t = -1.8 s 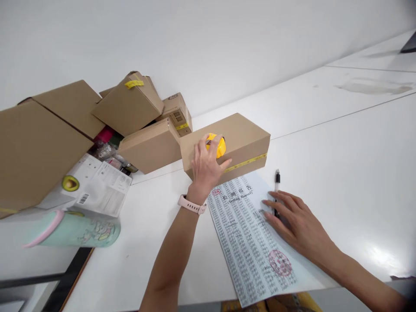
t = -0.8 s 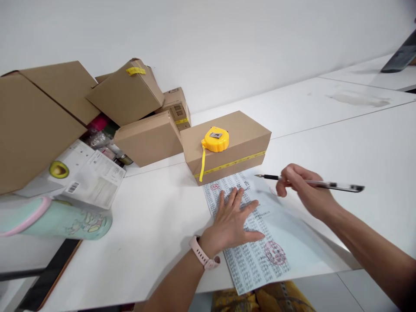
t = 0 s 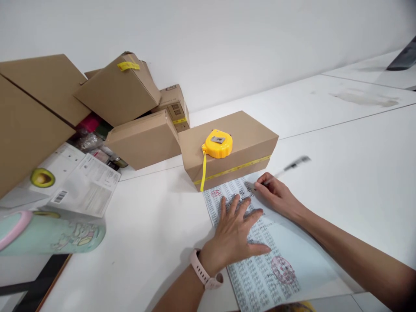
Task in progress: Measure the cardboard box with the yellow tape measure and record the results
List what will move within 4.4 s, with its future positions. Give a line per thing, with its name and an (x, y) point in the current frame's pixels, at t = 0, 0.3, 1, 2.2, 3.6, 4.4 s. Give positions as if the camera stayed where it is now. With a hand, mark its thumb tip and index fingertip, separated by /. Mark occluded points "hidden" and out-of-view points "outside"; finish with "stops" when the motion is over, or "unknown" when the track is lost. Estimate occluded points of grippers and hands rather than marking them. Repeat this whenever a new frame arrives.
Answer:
left hand: (275, 255)/(262, 213) (265, 245)/(261, 215) unknown
right hand: (254, 183)/(259, 188) (252, 188)/(253, 188) (254, 190)/(264, 196) stops

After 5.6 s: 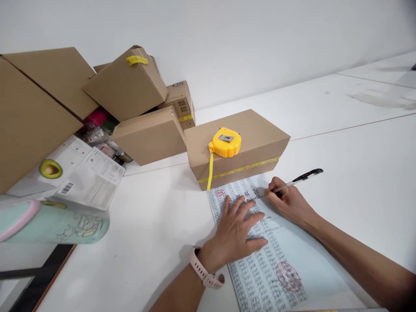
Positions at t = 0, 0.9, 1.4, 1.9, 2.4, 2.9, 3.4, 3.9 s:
yellow tape measure: (226, 142) (226, 142) (226, 142) (234, 141) (296, 189) (290, 201) (130, 170) (149, 162)
black and clear pen: (292, 182) (315, 207) (306, 250) stops
right hand: (264, 191)/(272, 196) (281, 189)/(276, 187) (296, 185)/(282, 174) (300, 181)/(287, 172) (317, 171)/(290, 183) (313, 176)/(293, 189) (318, 122)/(328, 128) (260, 117)/(270, 120)

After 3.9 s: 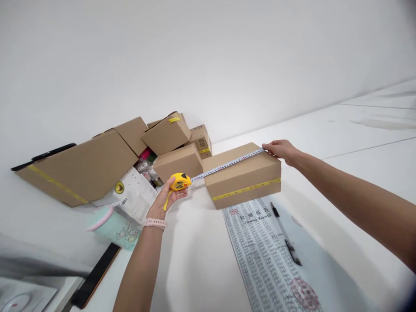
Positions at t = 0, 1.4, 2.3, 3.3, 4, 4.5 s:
yellow tape measure: (180, 182) (240, 248) (258, 201) (258, 201) (195, 187) (240, 207)
cardboard box with yellow tape stripe: (242, 174) (242, 174) (242, 174) (242, 174) (245, 167) (244, 163)
left hand: (177, 177)/(184, 180) (241, 266)/(247, 231) (254, 187)/(263, 194) (256, 190)/(262, 193) (202, 183)/(198, 178) (253, 208)/(240, 194)
right hand: (261, 148)/(268, 150) (245, 138)/(251, 143) (232, 146)/(232, 151) (236, 141)/(232, 144) (267, 138)/(263, 133) (256, 135)/(258, 137)

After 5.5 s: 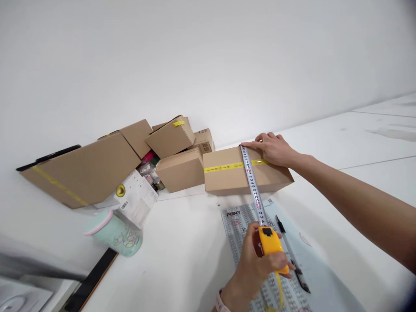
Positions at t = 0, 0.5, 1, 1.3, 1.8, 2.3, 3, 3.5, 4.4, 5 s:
yellow tape measure: (271, 248) (269, 250) (261, 252) (227, 248) (268, 298) (265, 277) (226, 176) stops
cardboard box with yellow tape stripe: (247, 171) (247, 171) (247, 171) (250, 184) (239, 185) stops
black and clear pen: (292, 254) (292, 254) (292, 254) (292, 254) (292, 254) (292, 254) (328, 229) (288, 208) (280, 211) (278, 212)
left hand: (291, 259)/(271, 234) (288, 261)/(269, 235) (279, 268)/(261, 232) (235, 259)/(226, 226) outside/(261, 268) outside/(246, 237) (233, 183)/(230, 172) (288, 280)/(277, 243) stops
right hand: (260, 150)/(242, 145) (260, 150)/(242, 145) (258, 148)/(246, 142) (257, 167)/(256, 154) (298, 162)/(281, 161) (283, 231)/(270, 223) (311, 216)/(297, 213) (275, 215)/(282, 234) (273, 222)/(283, 229) (271, 223)/(283, 231)

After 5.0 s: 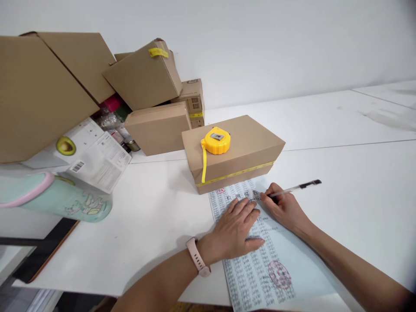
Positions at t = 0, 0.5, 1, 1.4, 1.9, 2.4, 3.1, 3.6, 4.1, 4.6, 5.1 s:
black and clear pen: (290, 190) (290, 189) (290, 189) (291, 189) (292, 188) (292, 188) (292, 187) (292, 188) (292, 187) (293, 187) (289, 207)
right hand: (260, 194)/(269, 201) (261, 195)/(270, 201) (261, 194)/(270, 201) (262, 193)/(271, 200) (263, 193)/(272, 200) (263, 193)/(272, 200) (263, 195)/(272, 200) (264, 194)/(272, 200) (264, 193)/(273, 199) (264, 193)/(273, 199) (290, 194)/(272, 190)

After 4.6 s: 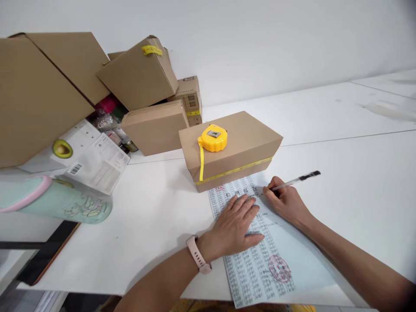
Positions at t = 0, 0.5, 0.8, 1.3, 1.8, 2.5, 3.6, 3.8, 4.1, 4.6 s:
yellow tape measure: (214, 138) (214, 138) (214, 138) (218, 133) (284, 178) (230, 167) (159, 153) (165, 153) (164, 152) (193, 230)
black and clear pen: (292, 182) (289, 202) (285, 205) stops
left hand: (266, 239)/(261, 209) (255, 221)/(261, 207) (218, 153)/(211, 137) (233, 143)/(218, 124) (323, 199)/(276, 157) (238, 160)/(239, 160) (153, 142)/(162, 148) (161, 140)/(170, 144) (160, 140)/(170, 146) (200, 256)/(213, 193)
right hand: (263, 189)/(272, 195) (289, 190)/(271, 186) (291, 186)/(274, 180) (290, 184)/(276, 179) (316, 157)/(287, 169) (250, 141)/(250, 163) (251, 119)/(255, 131) (251, 120)/(254, 132) (251, 120)/(254, 131) (252, 96)/(263, 111)

